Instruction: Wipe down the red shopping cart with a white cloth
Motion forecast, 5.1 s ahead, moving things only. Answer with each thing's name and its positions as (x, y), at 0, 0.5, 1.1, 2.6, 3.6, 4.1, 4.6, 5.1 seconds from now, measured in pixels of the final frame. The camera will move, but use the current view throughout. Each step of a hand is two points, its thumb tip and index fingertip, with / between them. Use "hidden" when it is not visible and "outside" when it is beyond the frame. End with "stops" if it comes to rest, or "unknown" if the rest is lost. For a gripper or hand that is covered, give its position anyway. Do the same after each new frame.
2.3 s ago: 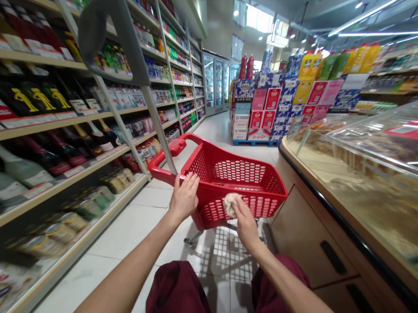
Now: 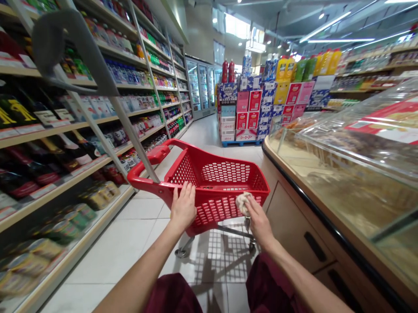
red shopping cart: (204, 187) (204, 189) (205, 189) (204, 191) (207, 194) stops
white cloth: (244, 203) (259, 208) (244, 191) (241, 190) (255, 192) (257, 192) (237, 194) (215, 195)
left hand: (192, 206)/(195, 188) (190, 207)/(193, 189) (191, 207)/(193, 189) (193, 211)/(194, 191) (196, 213)/(197, 193) (197, 213)/(197, 193) (197, 213)/(198, 193) (197, 215)/(200, 196)
right hand: (251, 217)/(243, 205) (266, 219)/(258, 208) (245, 202)/(235, 193) (252, 203)/(242, 194) (255, 204)/(246, 191) (256, 206)/(247, 192) (242, 206)/(233, 194) (224, 207)/(214, 195)

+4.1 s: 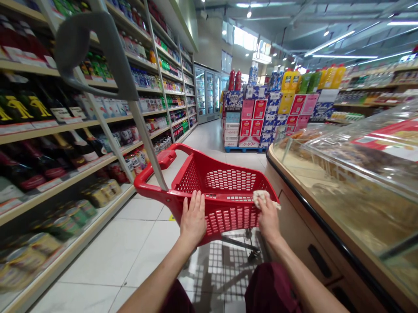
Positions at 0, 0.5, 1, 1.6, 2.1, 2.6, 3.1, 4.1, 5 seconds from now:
white cloth: (262, 198) (242, 199) (220, 199) (185, 191) (157, 101) (153, 136) (150, 134) (193, 223) (254, 192)
left hand: (201, 216)/(203, 196) (202, 215)/(204, 196) (202, 217)/(205, 198) (162, 204)/(164, 185) (164, 208)/(168, 186) (162, 210)/(169, 188) (162, 210)/(169, 188) (164, 209)/(171, 188) (203, 208)/(207, 192)
right hand: (260, 212)/(252, 197) (246, 212)/(237, 198) (229, 211)/(219, 199) (190, 202)/(183, 192) (170, 129)/(150, 108) (164, 158)/(150, 150) (168, 159)/(152, 149) (199, 224)/(190, 219) (251, 202)/(244, 196)

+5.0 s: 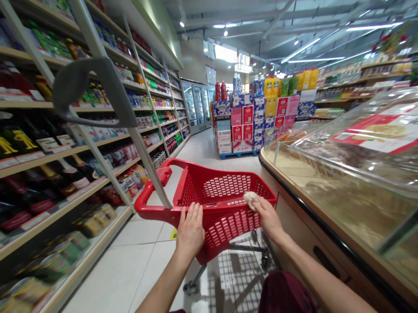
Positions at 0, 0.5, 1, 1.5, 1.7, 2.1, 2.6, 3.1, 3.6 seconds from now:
red shopping cart: (212, 209) (210, 208) (207, 209) (209, 207) (210, 208) (211, 206) (215, 207) (209, 210) (210, 220)
white cloth: (251, 199) (258, 200) (265, 200) (250, 202) (274, 199) (249, 200) (254, 200) (245, 195) (155, 132)
left hand: (200, 224)/(203, 205) (203, 225)/(203, 207) (204, 227)/(202, 208) (206, 227)/(204, 207) (206, 228)/(205, 208) (204, 227)/(205, 209) (204, 226)/(204, 209) (165, 223)/(167, 204) (164, 232)/(169, 216)

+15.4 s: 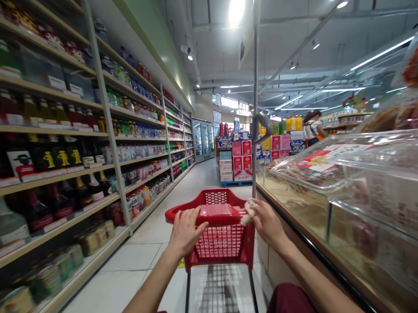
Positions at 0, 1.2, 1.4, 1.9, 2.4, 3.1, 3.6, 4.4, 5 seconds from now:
white cloth: (248, 212) (228, 201) (245, 202) (260, 201) (256, 201) (223, 205) (230, 204) (222, 207) (246, 203)
right hand: (250, 214)/(242, 209) (232, 209)/(225, 203) (244, 206)/(239, 201) (257, 205)/(251, 201) (252, 207)/(247, 202) (234, 218)/(226, 207) (238, 214)/(230, 206) (231, 217)/(224, 209) (243, 208)/(236, 202)

